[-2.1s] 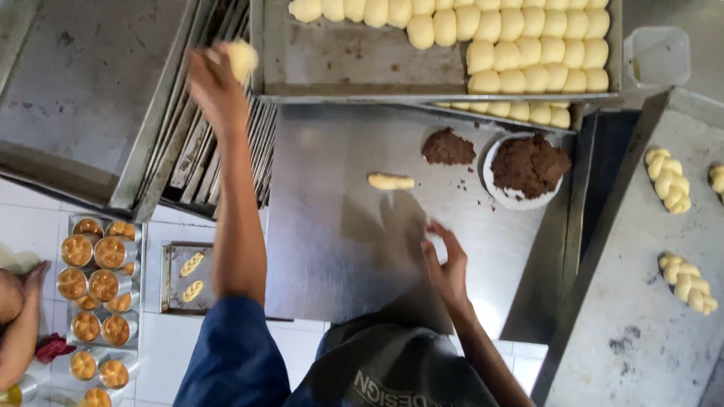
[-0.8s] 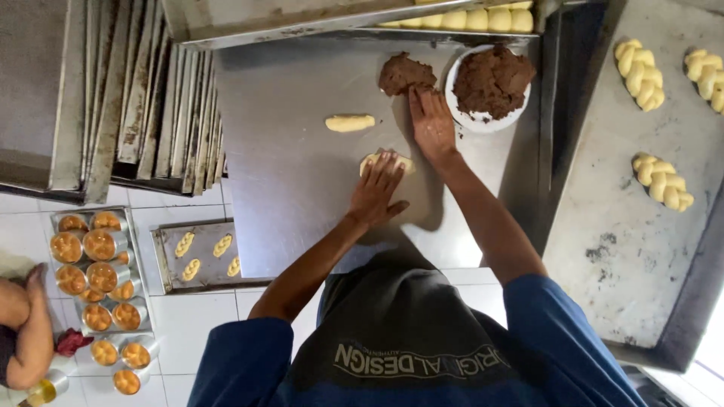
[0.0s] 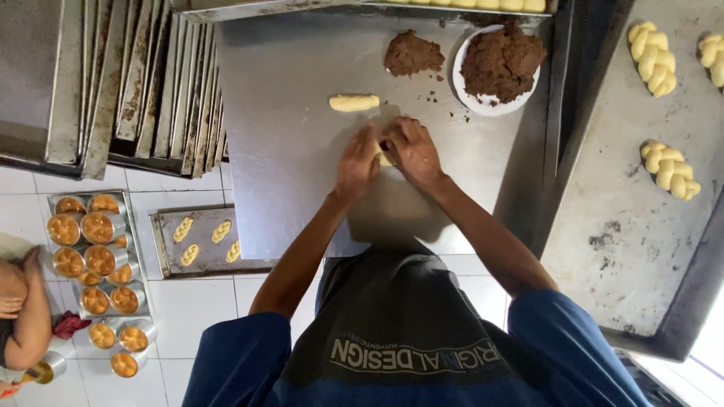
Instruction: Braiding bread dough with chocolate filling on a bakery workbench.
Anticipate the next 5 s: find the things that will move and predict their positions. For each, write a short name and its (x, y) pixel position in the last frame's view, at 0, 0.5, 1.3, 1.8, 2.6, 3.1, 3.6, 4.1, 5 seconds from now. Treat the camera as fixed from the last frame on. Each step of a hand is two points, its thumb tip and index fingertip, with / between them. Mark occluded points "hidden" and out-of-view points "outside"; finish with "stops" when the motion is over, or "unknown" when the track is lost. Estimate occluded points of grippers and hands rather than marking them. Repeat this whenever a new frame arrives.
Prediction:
pale yellow dough piece: (385, 155) (389, 142) (391, 171) (368, 151) (346, 114) stops
pale yellow dough piece: hidden hidden hidden hidden hidden outside outside (343, 98) (397, 146)
left hand: (376, 151)/(370, 125) (381, 155)/(382, 140) (378, 191)/(381, 180) (351, 159)/(363, 144) outside outside outside (338, 81)/(319, 49) (385, 140)/(375, 120)
right hand: (388, 145)/(390, 138) (400, 159)/(398, 149) (396, 191)/(387, 176) (386, 164)/(384, 151) (399, 161)/(413, 131) (391, 169)/(411, 134) (392, 169)/(415, 132) (400, 135)/(407, 114) (413, 142)/(430, 116)

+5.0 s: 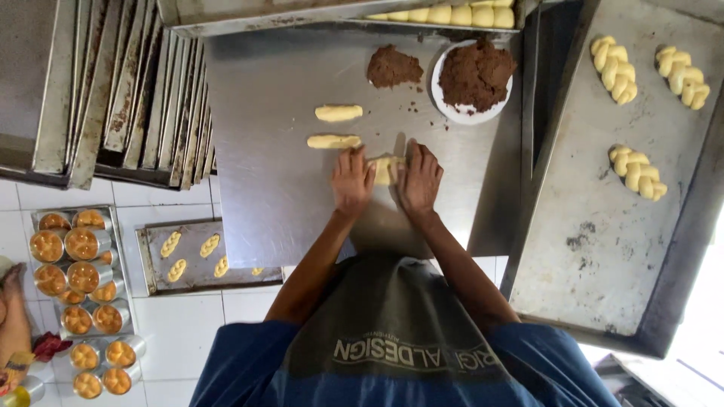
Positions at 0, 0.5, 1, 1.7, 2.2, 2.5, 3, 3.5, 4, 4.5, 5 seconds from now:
pale yellow dough piece: (385, 171) (382, 174) (385, 174) (385, 174) (388, 173) (390, 172) (384, 171) (385, 170) (385, 173) (384, 182) (385, 192)
pinch of chocolate filling: hidden hidden (395, 96) (386, 134) (389, 156) (394, 157) (391, 162) (388, 168) hidden hidden hidden
left hand: (373, 166)/(363, 147) (407, 212)/(399, 175) (382, 200)/(370, 170) (358, 192)/(344, 166) (382, 172)/(381, 155) (390, 159)/(392, 142) (380, 175)/(379, 168) (381, 194)/(379, 169) (377, 173)/(375, 160) (377, 192)/(378, 182) (383, 221)/(382, 199)
right hand: (400, 167)/(414, 143) (400, 110)/(393, 87) (398, 103)/(393, 91) (389, 134)/(387, 135) (396, 166)/(393, 158) (398, 163)/(399, 151) (392, 172)/(388, 164) (405, 178)/(397, 161) (390, 169)/(391, 156) (400, 191)/(396, 180) (394, 214)/(388, 204)

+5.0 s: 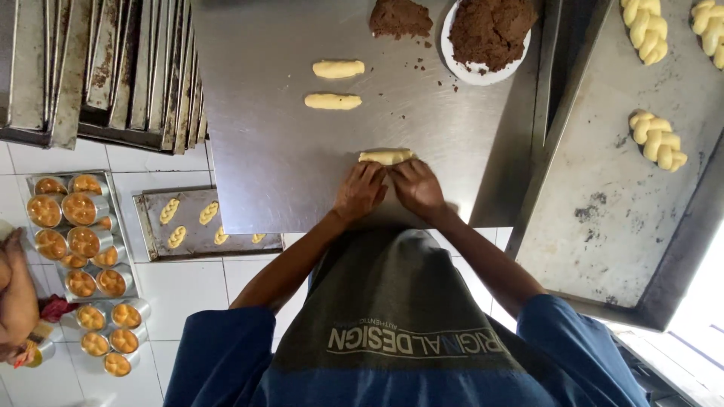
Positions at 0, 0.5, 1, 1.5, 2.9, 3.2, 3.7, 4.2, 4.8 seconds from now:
pale yellow dough piece: (387, 157) (392, 155) (399, 111) (393, 122) (394, 137) (386, 148) (385, 173) (385, 175) (390, 183)
left hand: (384, 189)/(383, 165) (385, 173)/(383, 141) (381, 121)/(391, 106) (360, 145)/(351, 112) (366, 145)/(375, 131) (395, 146)/(375, 111) (395, 195)/(380, 157) (382, 210)/(369, 172) (371, 211)/(352, 175)
right hand: (396, 181)/(390, 170) (410, 134)/(406, 116) (415, 121)/(415, 103) (373, 81)/(392, 38) (420, 141)/(417, 127) (390, 147)/(397, 115) (389, 190)/(393, 155) (392, 195)/(397, 160) (407, 197)/(425, 164)

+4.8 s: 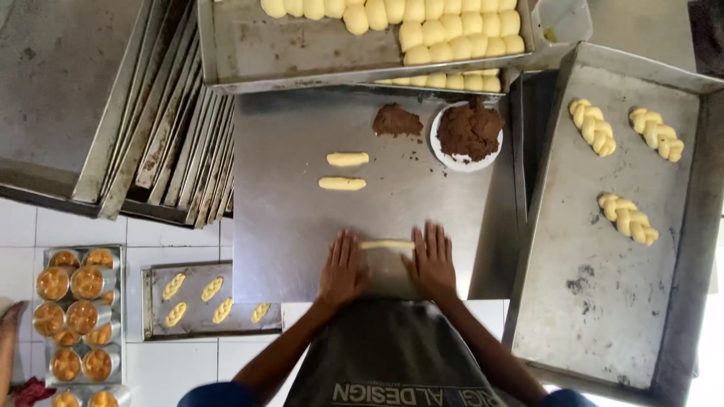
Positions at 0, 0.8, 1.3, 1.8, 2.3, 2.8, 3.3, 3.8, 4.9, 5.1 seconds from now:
pale yellow dough piece: (342, 183) (342, 183) (342, 183) (342, 183) (332, 168) (400, 199) (408, 235) (414, 231) (401, 226) (398, 239)
pale yellow dough piece: (387, 244) (393, 248) (370, 209) (317, 131) stops
left hand: (370, 270)/(353, 237) (345, 263)/(338, 245) (314, 202)/(318, 197) (266, 137)/(265, 126) (335, 189)/(335, 160) (390, 209)/(395, 198) (352, 223)/(338, 194) (365, 223)/(356, 201) (405, 201)/(387, 173) (406, 249)/(394, 212)
right hand: (403, 257)/(418, 227) (441, 264)/(448, 252) (429, 211)/(427, 205) (373, 135)/(368, 127) (352, 183)/(348, 167) (422, 209)/(416, 192) (373, 228)/(391, 190) (383, 201)/(395, 169) (387, 208)/(392, 177) (393, 247)/(393, 213)

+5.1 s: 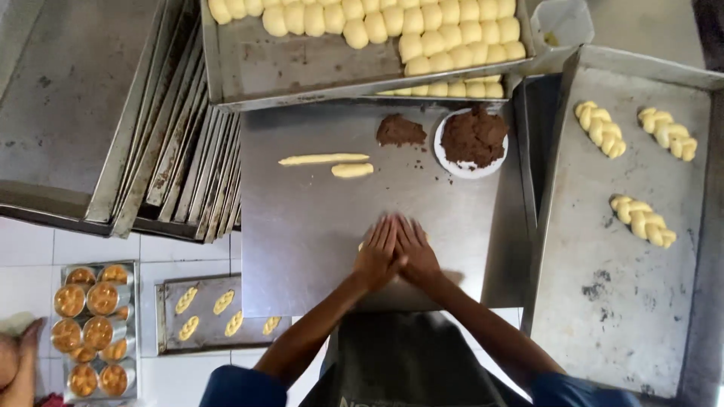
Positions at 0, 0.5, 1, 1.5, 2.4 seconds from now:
pale yellow dough piece: (394, 242) (392, 216) (394, 231) (401, 240) (318, 136)
left hand: (407, 258)/(394, 221) (389, 213)/(373, 184) (382, 233)/(365, 206) (360, 270)/(349, 242) (274, 150)/(276, 140)
right hand: (395, 257)/(393, 224) (393, 198)/(403, 170) (412, 217)/(426, 191) (440, 256)/(451, 236) (365, 143)/(362, 129)

